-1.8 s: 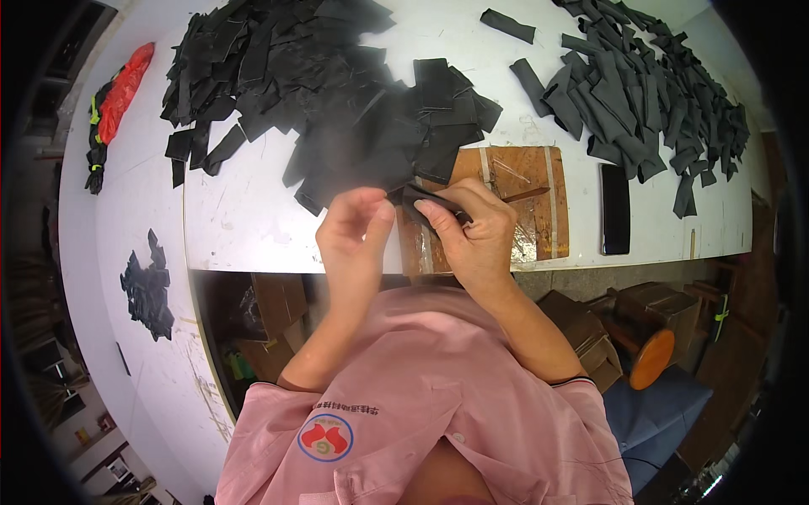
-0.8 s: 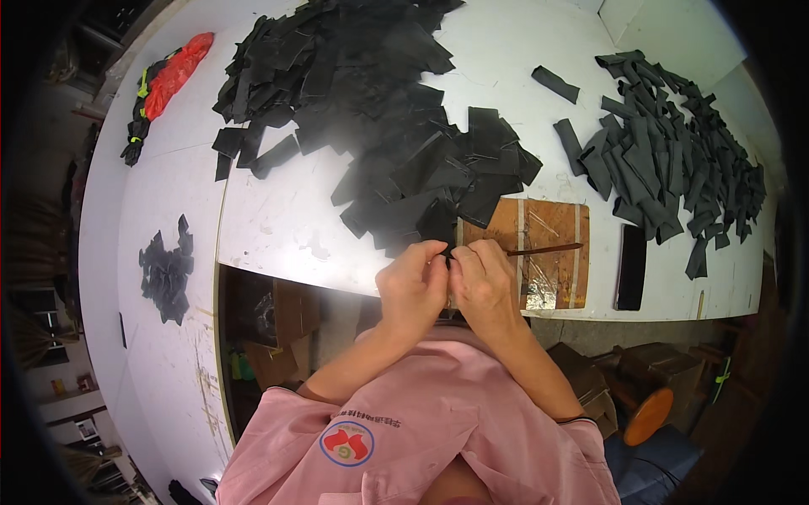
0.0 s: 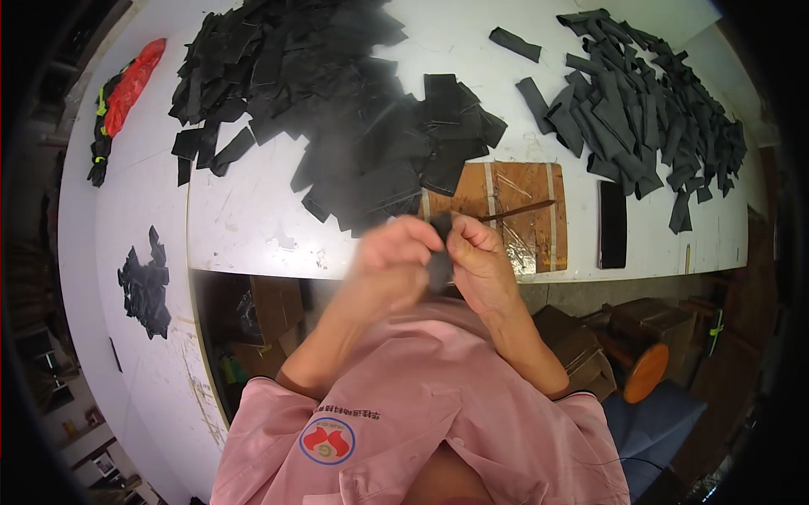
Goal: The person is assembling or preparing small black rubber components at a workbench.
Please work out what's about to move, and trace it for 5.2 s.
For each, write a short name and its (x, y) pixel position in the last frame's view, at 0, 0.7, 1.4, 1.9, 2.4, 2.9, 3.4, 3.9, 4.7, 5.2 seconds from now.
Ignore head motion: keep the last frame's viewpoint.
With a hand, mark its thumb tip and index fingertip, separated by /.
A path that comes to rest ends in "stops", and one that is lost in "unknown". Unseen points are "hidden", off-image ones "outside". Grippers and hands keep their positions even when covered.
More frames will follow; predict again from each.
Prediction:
black fabric sleeve: (440, 250) (537, 263) (520, 214) (501, 221) (490, 198) (520, 199) (502, 202) (499, 190) hidden hidden
left hand: (420, 273)/(423, 239) (525, 251)/(532, 192) (499, 204)/(511, 164) (482, 210)/(494, 186) (489, 208)/(484, 204) (537, 216)/(534, 201) (488, 198)/(503, 186) (461, 191)/(465, 185) (416, 187)/(410, 187) (393, 214)/(398, 203)
right hand: (448, 232)/(448, 246) (563, 229)/(553, 250) (517, 179)/(519, 205) (509, 194)/(505, 214) (495, 228)/(523, 216) (500, 215)/(505, 210) (504, 223)/(524, 223) (498, 221)/(518, 224) (404, 224)/(405, 203) (426, 194)/(427, 201)

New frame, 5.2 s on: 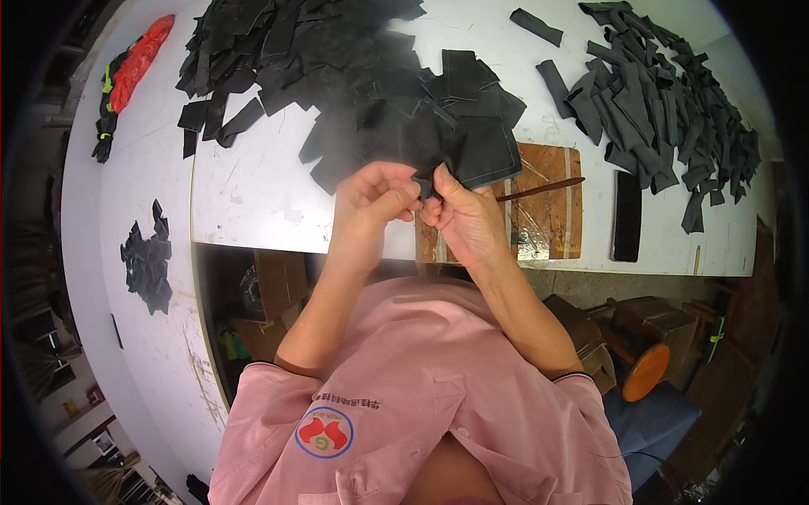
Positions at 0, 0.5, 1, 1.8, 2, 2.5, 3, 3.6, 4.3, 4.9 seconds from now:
black fabric sleeve: (463, 164) (462, 170) (434, 201) (425, 191) (419, 188) (448, 207) (528, 282) (514, 212) (513, 185) (510, 175)
left hand: (407, 186)/(413, 175) (419, 195)/(422, 188) (423, 208)/(421, 209) (400, 185)/(404, 168) (403, 188)/(399, 165) (444, 218)/(440, 192) (509, 269)/(536, 230) (498, 173)/(544, 153) (490, 166)/(517, 153) (504, 185)/(503, 177)
right hand: (443, 166)/(443, 174) (437, 181)/(434, 180) (432, 205)/(437, 196) (442, 190)/(434, 194) (434, 188)/(429, 201) (462, 208)/(469, 210) (549, 245)/(554, 246) (556, 184)/(549, 205) (525, 173)/(520, 192) (511, 202)/(536, 202)

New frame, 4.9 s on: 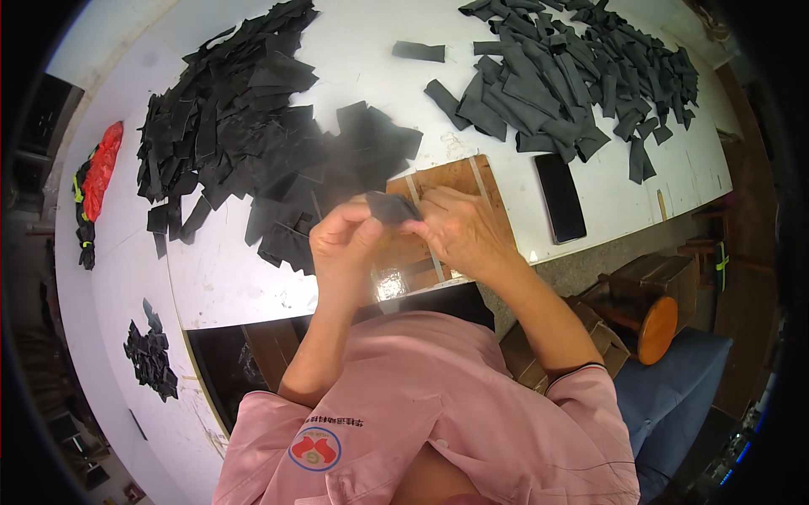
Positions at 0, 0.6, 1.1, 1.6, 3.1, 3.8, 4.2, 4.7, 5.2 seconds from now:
black fabric sleeve: (392, 208) (418, 213) (385, 211) hidden hidden hidden hidden hidden hidden
black fabric sleeve: hidden hidden hidden hidden (343, 232) (333, 243) (329, 241) (330, 255) (357, 300)
left hand: (379, 221)/(379, 214) (405, 206)/(412, 195) (339, 203)/(358, 198) (350, 182)/(322, 173) (283, 210)/(284, 199) (308, 236)/(310, 232) (330, 246)/(329, 247) (323, 268)/(318, 243) (332, 305)/(352, 262)
right hand: (406, 230)/(433, 221) (413, 223)/(427, 217) (402, 233)/(426, 231) (472, 113)/(455, 141) (341, 211)/(353, 204) (337, 224)/(341, 221) (326, 247)/(330, 237) (343, 257)/(342, 257) (361, 261)/(367, 274)

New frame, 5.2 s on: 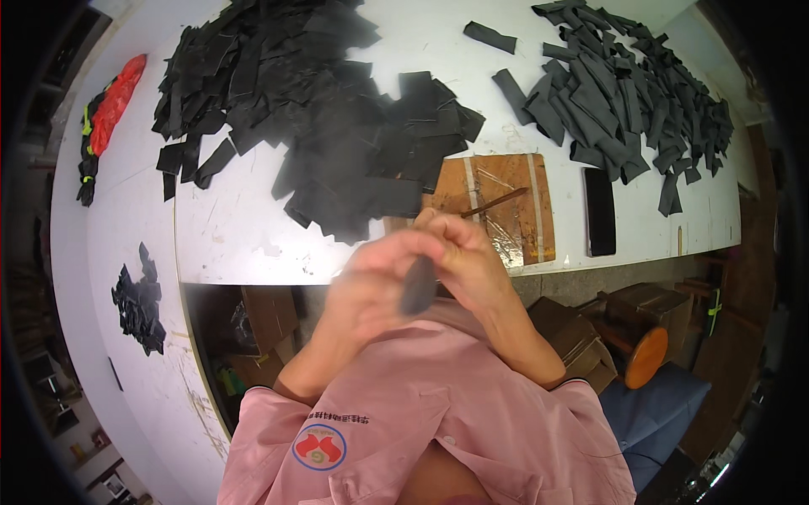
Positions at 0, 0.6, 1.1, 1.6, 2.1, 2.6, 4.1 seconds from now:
black fabric sleeve: (418, 285) (475, 188) (495, 203) (515, 209) (469, 188) hidden hidden
black fabric sleeve: hidden hidden hidden hidden hidden (411, 98) (462, 304)
left hand: (396, 288)/(424, 242) (450, 162)/(485, 151) (493, 202)/(494, 174) (520, 212)/(518, 206) (450, 176)/(462, 175) (404, 96)/(388, 97) (435, 288)/(435, 279)
right hand: (427, 242)/(427, 257) (507, 175)/(502, 199) (494, 201)/(500, 187) (478, 226)/(489, 221) (470, 216)/(490, 214) (553, 175)/(531, 185) (462, 290)/(461, 284)

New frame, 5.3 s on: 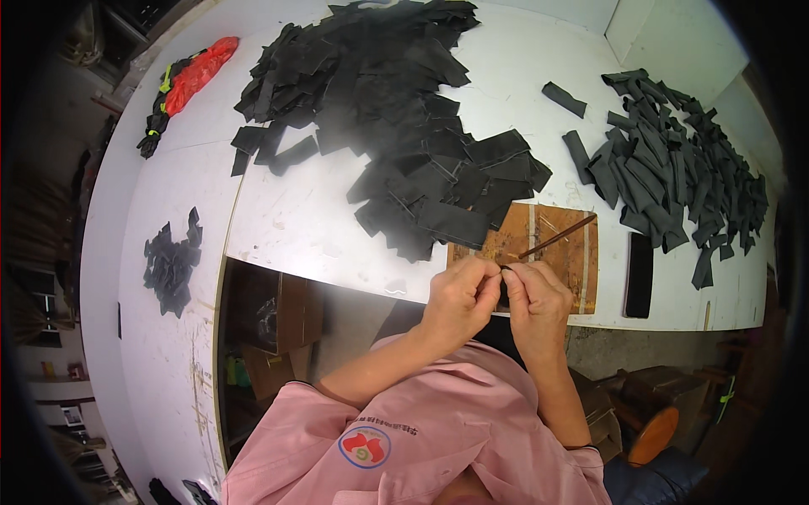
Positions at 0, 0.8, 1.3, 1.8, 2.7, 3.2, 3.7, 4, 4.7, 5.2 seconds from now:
black fabric sleeve: (502, 273) (490, 261) (501, 254) (495, 285) (566, 303) (540, 224) (546, 232) (528, 210) (548, 221) (678, 145)
left hand: (494, 275)/(493, 274) (491, 274)/(489, 273) (476, 281)/(478, 263) (475, 301)/(487, 272) (550, 294)/(580, 241) (519, 207)/(551, 197) (547, 233)/(550, 195) (525, 227)/(525, 214) (550, 208)/(557, 196) (481, 133)/(473, 124)
right hand: (509, 277)/(511, 270) (500, 278)/(507, 267) (496, 284)/(495, 279) (504, 285)/(503, 295) (595, 269)/(594, 280) (561, 215)/(556, 233) (556, 227)/(549, 238) (541, 245)/(563, 243) (544, 244)/(556, 250) (630, 172)/(606, 189)

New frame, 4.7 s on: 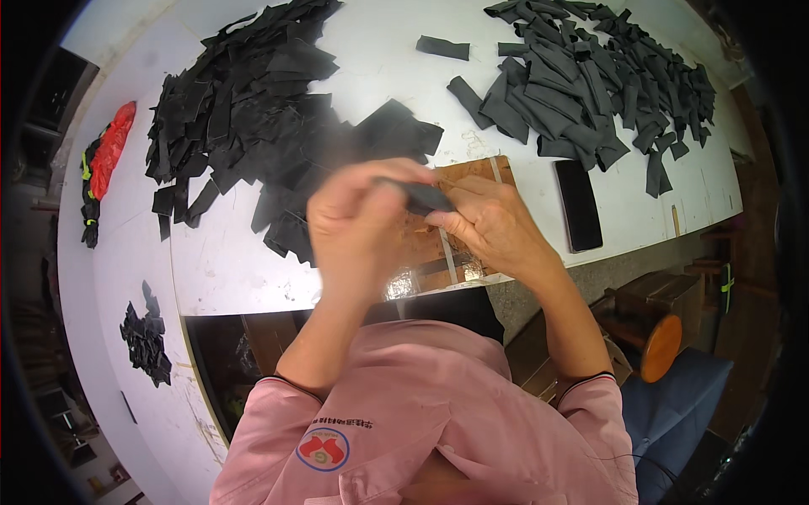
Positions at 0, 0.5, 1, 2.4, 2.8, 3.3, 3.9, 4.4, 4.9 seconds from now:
black fabric sleeve: (417, 197) (568, 52) hidden hidden hidden hidden hidden hidden hidden
black fabric sleeve: hidden hidden (380, 163) (363, 260) (366, 245) (380, 278) (386, 271) (388, 365) (431, 201)
left hand: (392, 191)/(398, 174) (360, 116)/(351, 109) (350, 148)/(348, 153) (373, 271)/(371, 272) (357, 278)/(350, 261) (363, 307)/(367, 267) (367, 281)/(365, 260) (346, 303)/(420, 257) (409, 199)/(418, 169)
right hand: (431, 218)/(455, 217) (509, 105)/(491, 133) (396, 261)/(400, 237) (378, 281)/(379, 262) (377, 267)/(376, 269) (387, 275)/(392, 282) (391, 283)/(399, 282) (413, 285)/(427, 282) (442, 195)/(442, 213)

